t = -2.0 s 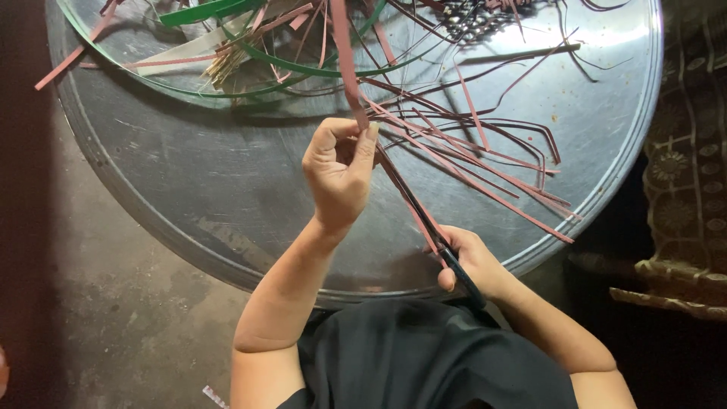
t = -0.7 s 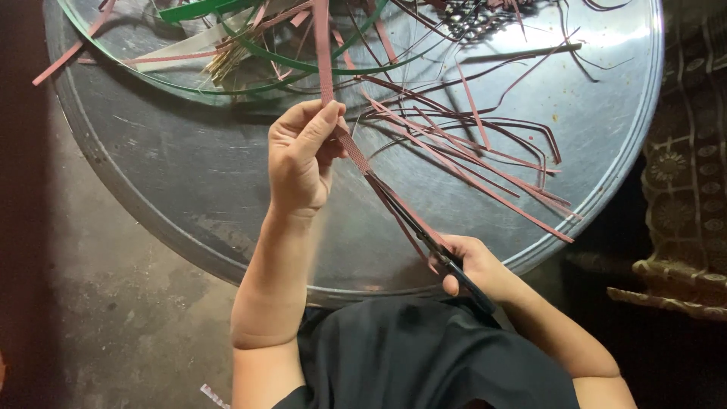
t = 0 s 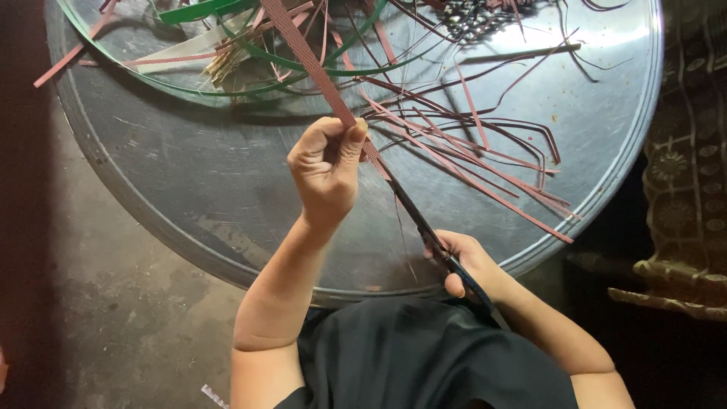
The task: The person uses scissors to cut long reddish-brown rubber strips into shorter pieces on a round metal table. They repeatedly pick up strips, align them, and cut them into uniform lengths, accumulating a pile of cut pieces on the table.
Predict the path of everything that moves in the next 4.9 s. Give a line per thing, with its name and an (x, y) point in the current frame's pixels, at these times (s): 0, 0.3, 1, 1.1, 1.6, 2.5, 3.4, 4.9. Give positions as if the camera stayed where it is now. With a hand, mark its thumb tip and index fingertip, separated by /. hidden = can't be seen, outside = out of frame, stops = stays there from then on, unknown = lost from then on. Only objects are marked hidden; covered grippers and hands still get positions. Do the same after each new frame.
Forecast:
reddish-brown ribbed strip: (344, 115) (343, 117) (353, 115) (358, 118) (365, 122) (349, 142) (366, 147) (366, 148)
left hand: (358, 129)/(359, 134) (358, 131)/(359, 137) (363, 121)/(367, 136) (370, 121)/(376, 135) (373, 124)/(379, 135) (343, 114)/(344, 118) (358, 127)/(355, 140) (358, 128)/(355, 146)
right hand: (458, 291)/(439, 261) (450, 286)/(439, 259) (447, 286)/(433, 258) (446, 290)/(427, 259) (441, 283)/(430, 257) (436, 290)/(431, 265) (437, 284)/(416, 247) (451, 286)/(423, 251)

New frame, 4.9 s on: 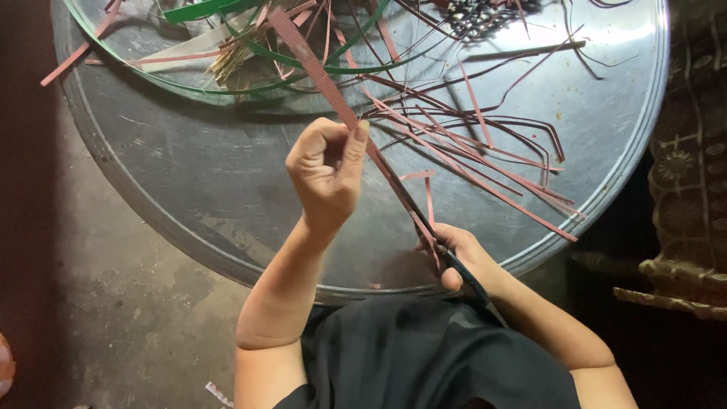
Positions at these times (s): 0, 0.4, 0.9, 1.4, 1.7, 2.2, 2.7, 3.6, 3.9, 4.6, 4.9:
reddish-brown ribbed strip: (368, 145) (373, 148) (374, 149) (367, 148) (382, 151) (382, 152) (382, 153) (388, 173) (388, 171) (385, 170) (377, 176)
left hand: (360, 126)/(357, 143) (366, 127)/(361, 145) (366, 127)/(365, 144) (346, 122)/(343, 122) (371, 130)/(366, 133) (370, 129)/(366, 134) (369, 130)/(365, 136) (360, 128)/(352, 136) (362, 128)/(355, 136) (361, 127)/(357, 139) (339, 119)/(332, 109)
right hand: (453, 284)/(425, 249) (448, 286)/(427, 254) (436, 276)/(434, 256) (439, 278)/(435, 258) (449, 277)/(425, 242) (444, 275)/(429, 249) (434, 271)/(430, 250) (447, 279)/(422, 247) (446, 279)/(427, 248) (433, 270)/(427, 249) (428, 274)/(424, 252)

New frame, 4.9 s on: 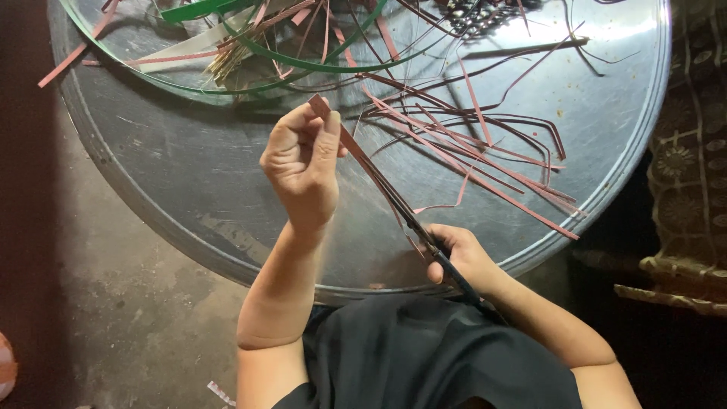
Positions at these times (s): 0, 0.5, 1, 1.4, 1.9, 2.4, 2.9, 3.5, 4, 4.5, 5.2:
large black scissors: (424, 236) (423, 234) (423, 231) (422, 230) (427, 227) (427, 226) (434, 224) (440, 215) (439, 207) (444, 196) (601, 179)
reddish-brown ribbed strip: (376, 177) (386, 183) (391, 187) (393, 196) (412, 208) (413, 212) (432, 213) (441, 212) (449, 208) (397, 227) (454, 132)
left hand: (337, 120)/(331, 110) (353, 128)/(331, 101) (359, 132)/(341, 107) (347, 126)/(341, 107) (367, 132)/(363, 119) (365, 131)/(365, 115) (371, 132)/(371, 115) (385, 135)/(382, 115) (395, 134)/(393, 125) (371, 118)/(359, 98) (343, 114)/(337, 112)
right hand: (429, 274)/(424, 252) (436, 274)/(418, 246) (435, 268)/(417, 239) (429, 270)/(420, 249) (439, 268)/(420, 240) (433, 261)/(427, 240) (439, 262)/(431, 239) (439, 262)/(429, 236) (432, 237)/(436, 232) (436, 221)/(441, 215) (587, 226)/(543, 193)

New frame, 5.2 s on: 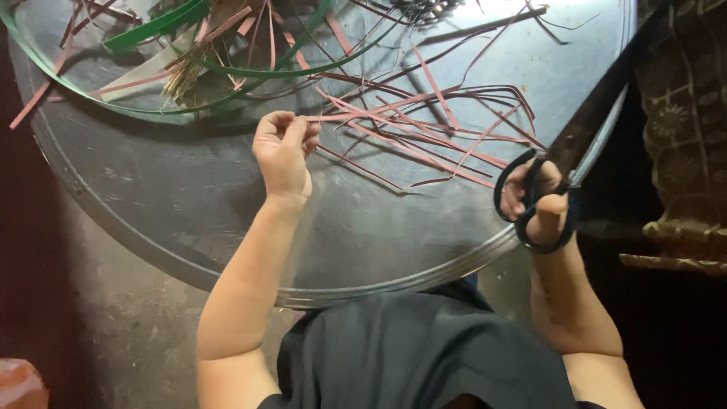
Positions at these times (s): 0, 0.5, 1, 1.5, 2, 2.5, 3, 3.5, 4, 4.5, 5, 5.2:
large black scissors: (565, 153) (474, 166) (479, 163) (479, 162) (478, 160) (480, 161) (480, 162) (482, 162) (480, 160) (450, 173) (382, 211) (381, 216)
curved reddish-brown strip: hidden hidden hidden hidden hidden hidden outside (339, 0) (353, 36) (305, 109) (191, 104) (187, 114)
left hand: (300, 119)/(294, 117) (326, 59)/(331, 63) (346, 41)/(342, 38) (327, 21)/(323, 18) (327, 27)/(311, 4) (336, 42)/(328, 9) (346, 0)/outside (362, 12)/(361, 21) (390, 83)/(394, 89) (367, 188)/(366, 195) (274, 146)/(286, 135) (269, 156)/(251, 131)
right hand: (554, 203)/(511, 174) (462, 217)/(445, 198) (471, 215)/(447, 197) (469, 214)/(446, 194) (469, 215)/(447, 194) (469, 214)/(448, 195) (469, 215)/(448, 195) (469, 217)/(450, 195) (467, 209)/(448, 195) (427, 213)/(428, 208) (382, 259)/(378, 221) (389, 273)/(380, 236)

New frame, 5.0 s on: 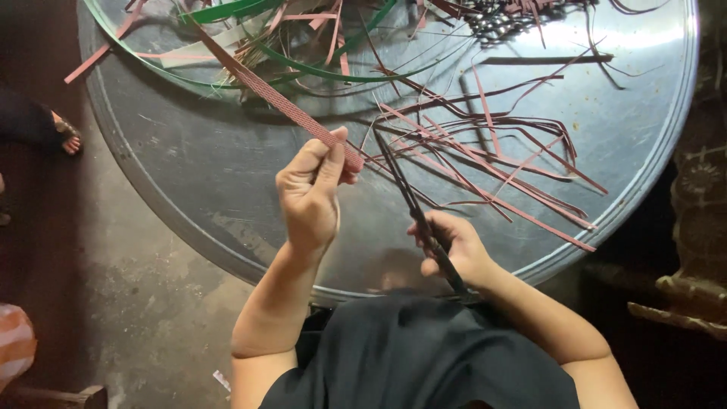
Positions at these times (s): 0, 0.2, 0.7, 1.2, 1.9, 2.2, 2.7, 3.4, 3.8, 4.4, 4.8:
large black scissors: (423, 225) (421, 230) (420, 240) (426, 241) (426, 239) (427, 239) (427, 239) (428, 243) (429, 243) (430, 245) (430, 250)
curved reddish-brown strip: (267, 93) (262, 102) (299, 94) (317, 96) (328, 94) (334, 94) (335, 95) (329, 104) (330, 104) (330, 103) (319, 120)
left hand: (338, 146)/(349, 137) (330, 155)/(317, 128) (356, 155)/(355, 136) (375, 164)/(374, 146) (377, 165)/(379, 148) (381, 165)/(383, 146) (369, 163)/(380, 149) (362, 139)/(366, 146) (364, 140)/(367, 150) (362, 136)/(366, 152) (326, 122)/(336, 122)
right hand: (418, 273)/(414, 234) (424, 288)/(415, 249) (434, 304)/(411, 246) (442, 303)/(417, 246) (444, 302)/(413, 242) (447, 302)/(414, 243) (444, 293)/(422, 250) (445, 292)/(425, 255) (439, 286)/(430, 256) (434, 285)/(432, 261) (437, 295)/(435, 269)

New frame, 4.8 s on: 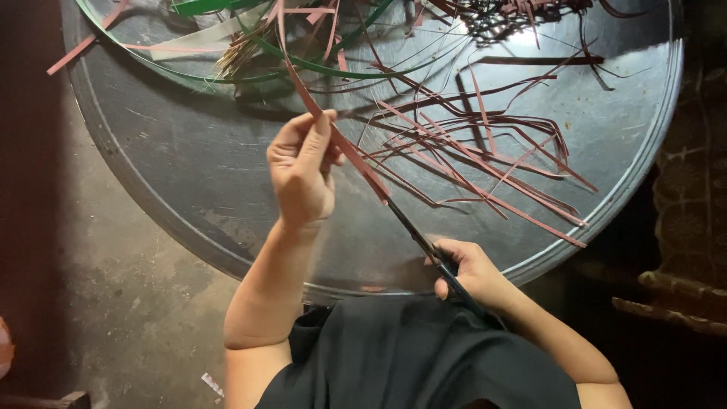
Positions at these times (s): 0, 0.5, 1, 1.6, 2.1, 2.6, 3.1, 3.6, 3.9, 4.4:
large black scissors: (427, 248) (432, 245) (433, 246) (435, 248) (432, 251) (437, 251) (439, 254) stops
curved reddish-brown strip: (318, 116) (338, 123) (342, 125) (343, 127) (327, 125) (348, 130) (349, 131) (345, 139) (338, 138) (353, 136)
left hand: (326, 118)/(336, 118) (353, 132)/(354, 134) (358, 134)/(361, 139) (354, 133)/(358, 138) (334, 123)/(337, 118) (363, 139)/(361, 134) (362, 135)/(362, 136) (336, 126)/(340, 118) (336, 127)/(337, 124) (359, 137)/(357, 137)
right hand: (435, 292)/(431, 267) (462, 301)/(427, 260) (452, 292)/(433, 263) (444, 293)/(437, 267) (447, 294)/(435, 271) (459, 301)/(429, 262) (445, 288)/(434, 263) (451, 295)/(440, 269) (451, 295)/(436, 269) (464, 297)/(433, 262)

